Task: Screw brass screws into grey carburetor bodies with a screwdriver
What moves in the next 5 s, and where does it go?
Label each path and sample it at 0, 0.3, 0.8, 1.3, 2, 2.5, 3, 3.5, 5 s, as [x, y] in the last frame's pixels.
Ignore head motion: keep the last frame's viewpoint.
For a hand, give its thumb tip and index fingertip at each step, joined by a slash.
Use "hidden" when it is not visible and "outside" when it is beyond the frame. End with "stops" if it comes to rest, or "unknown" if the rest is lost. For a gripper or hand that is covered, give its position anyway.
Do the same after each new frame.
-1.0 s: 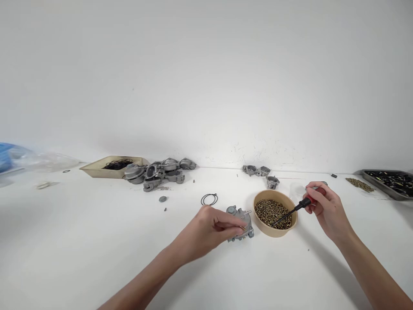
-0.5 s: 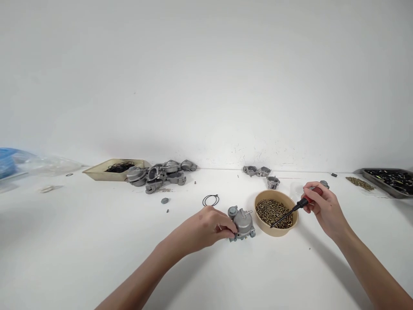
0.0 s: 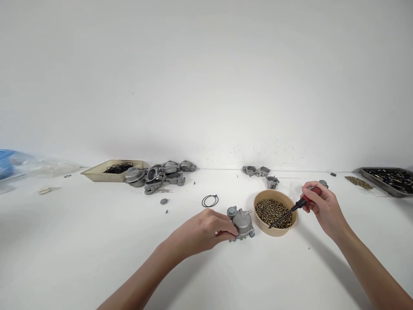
red-handled screwdriver: [301, 203] [299, 204] [299, 204] [299, 204] [306, 192] [285, 175] [257, 192] [253, 196] [246, 200]
left hand: [236, 230]/[239, 242] [237, 231]/[242, 241] [238, 232]/[242, 241] [243, 236]/[245, 238] [236, 231]/[246, 223] [248, 244]/[248, 215] [245, 237]/[246, 209] stops
right hand: [303, 187]/[304, 191] [301, 188]/[303, 191] [301, 187]/[302, 191] [300, 187]/[302, 191] [312, 179]/[317, 176] [284, 165]/[284, 147] [256, 185]/[250, 170] [251, 189]/[245, 175] [245, 193]/[234, 178]

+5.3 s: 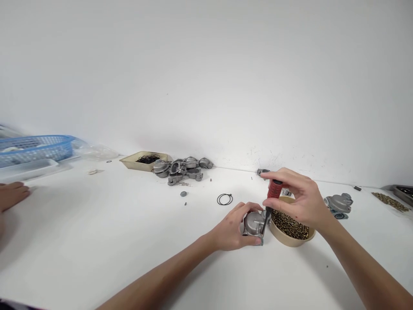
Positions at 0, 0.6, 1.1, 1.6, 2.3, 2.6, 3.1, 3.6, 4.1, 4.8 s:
red-handled screwdriver: [270, 207] [269, 206] [268, 207] [267, 204] [266, 202] [267, 199] [274, 193] [281, 193] [274, 200] [266, 202]
left hand: [262, 244]/[261, 212] [263, 245]/[262, 213] [263, 244]/[262, 214] [264, 244]/[267, 218] [266, 235]/[269, 220] [262, 227]/[267, 214] [261, 231]/[262, 210] [257, 249]/[263, 213] [255, 237]/[253, 210] [258, 239]/[258, 212]
right hand: [266, 201]/[262, 179] [270, 198]/[260, 176] [264, 202]/[261, 179] [262, 206]/[259, 183] [266, 192]/[255, 183] [265, 188]/[257, 178] [275, 183]/[268, 172] [285, 180]/[283, 165] [275, 187]/[271, 172] [266, 192]/[258, 175]

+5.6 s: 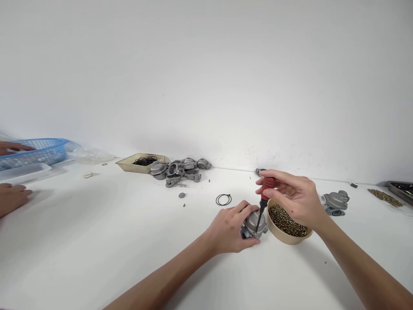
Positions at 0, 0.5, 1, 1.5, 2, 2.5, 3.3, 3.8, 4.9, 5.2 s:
red-handled screwdriver: [263, 203] [261, 204] [263, 205] [263, 206] [264, 208] [263, 206] [265, 206] [265, 203] [271, 192] [276, 209]
left hand: [257, 241]/[257, 211] [258, 238]/[257, 210] [258, 238]/[257, 209] [257, 238]/[257, 209] [260, 238]/[259, 208] [261, 239]/[258, 208] [260, 239]/[257, 210] [259, 239]/[258, 209] [263, 243]/[261, 209] [261, 245]/[265, 210]
right hand: [264, 191]/[257, 176] [266, 196]/[251, 177] [262, 198]/[254, 179] [267, 200]/[251, 181] [267, 201]/[256, 186] [263, 200]/[256, 180] [265, 199]/[256, 182] [265, 199]/[258, 180] [277, 176]/[271, 154] unknown

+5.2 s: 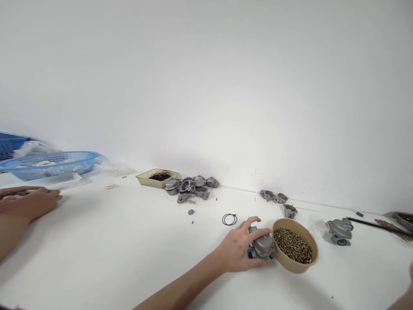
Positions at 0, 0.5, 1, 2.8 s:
red-handled screwdriver: [280, 224] [287, 250] [295, 279] [366, 221]
grey carburetor body: [262, 245] [269, 246] [266, 248] [365, 235]
left hand: [265, 267]/[269, 231] [248, 247]/[271, 243] [253, 232]/[259, 224] [246, 234]/[248, 237]

